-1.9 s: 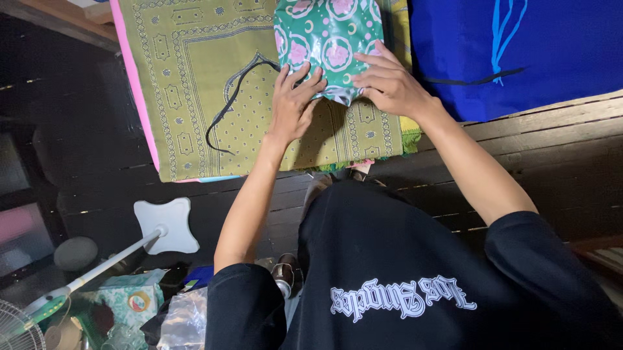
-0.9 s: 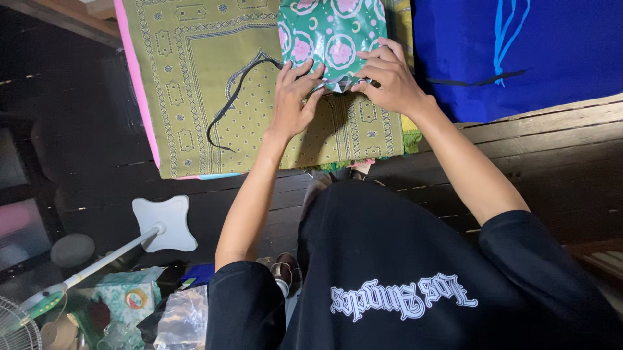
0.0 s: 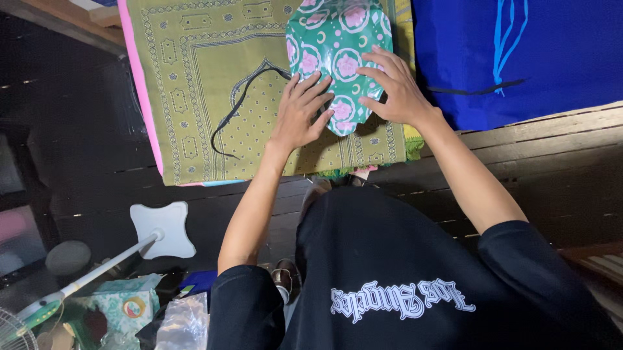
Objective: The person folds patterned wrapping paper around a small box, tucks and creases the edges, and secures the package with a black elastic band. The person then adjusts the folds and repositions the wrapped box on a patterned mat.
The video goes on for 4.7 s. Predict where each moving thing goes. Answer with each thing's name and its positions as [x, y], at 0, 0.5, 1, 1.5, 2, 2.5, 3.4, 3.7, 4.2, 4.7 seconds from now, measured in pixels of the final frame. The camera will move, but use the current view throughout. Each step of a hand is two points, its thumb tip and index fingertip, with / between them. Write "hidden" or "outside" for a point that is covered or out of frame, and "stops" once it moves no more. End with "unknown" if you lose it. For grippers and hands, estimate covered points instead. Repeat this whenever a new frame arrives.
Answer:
green floral wrapping paper: [340, 60] [340, 58] [344, 55] [346, 46] [347, 44] [343, 51] [345, 47] [349, 47] [347, 47] [345, 37]
left hand: [332, 112]/[332, 95] [332, 111]/[332, 94] [309, 79]/[300, 52] [316, 64]/[324, 39] [350, 86]/[347, 65] [342, 95]/[342, 75] [321, 107]/[287, 59] [317, 103]/[274, 52] [315, 107]/[272, 44] [323, 110]/[291, 42]
right hand: [363, 101]/[359, 71] [364, 99]/[361, 70] [377, 75]/[387, 35] [352, 115]/[367, 55] [394, 108]/[410, 92] [387, 116]/[403, 99] [349, 108]/[366, 80] [394, 105]/[417, 77] [357, 90]/[383, 30] [352, 82]/[397, 24]

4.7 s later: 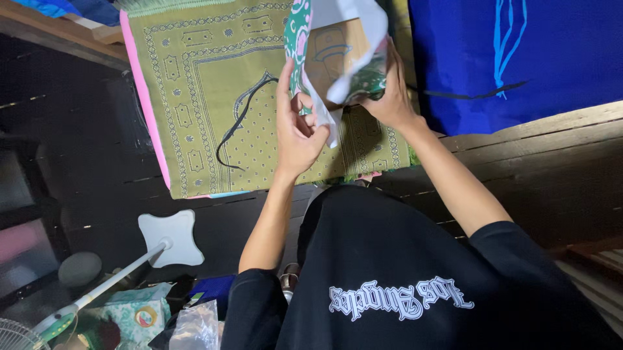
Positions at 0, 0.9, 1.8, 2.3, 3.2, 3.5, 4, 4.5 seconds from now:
green floral wrapping paper: [338, 56] [333, 54] [342, 42] [340, 38] [333, 34] [335, 48] [332, 50] [338, 48]
left hand: [320, 127]/[287, 65] [316, 101]/[264, 64] [333, 82]/[324, 75] [337, 92]/[341, 60] [344, 92]/[366, 55] [287, 89]/[292, 63] [292, 112]/[304, 96] [304, 90]/[298, 81]
right hand: [348, 97]/[388, 41] [344, 110]/[382, 44] [349, 113]/[392, 47] [349, 97]/[398, 45] [348, 88]/[377, 46] stops

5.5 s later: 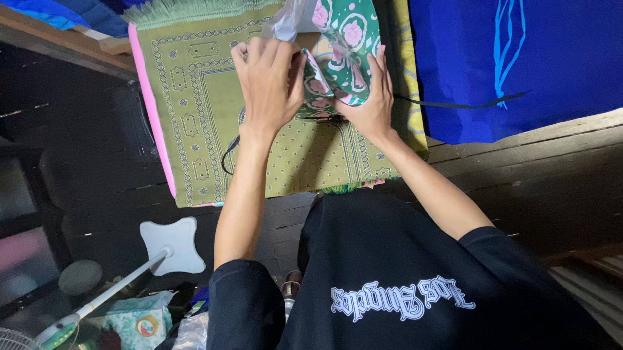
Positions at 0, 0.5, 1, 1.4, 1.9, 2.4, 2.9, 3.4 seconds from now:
left hand: [304, 59]/[297, 51] [305, 108]/[255, 70] [327, 102]/[277, 58] [326, 103]/[282, 63] [321, 102]/[277, 62] [325, 106]/[282, 61] [307, 96]/[278, 62] [301, 99]/[269, 65]
right hand: [331, 99]/[371, 54] [334, 102]/[370, 54] [333, 102]/[356, 52] [337, 106]/[336, 63] [329, 113]/[326, 74] [323, 115]/[319, 93] [323, 95]/[331, 78] [335, 96]/[337, 86]

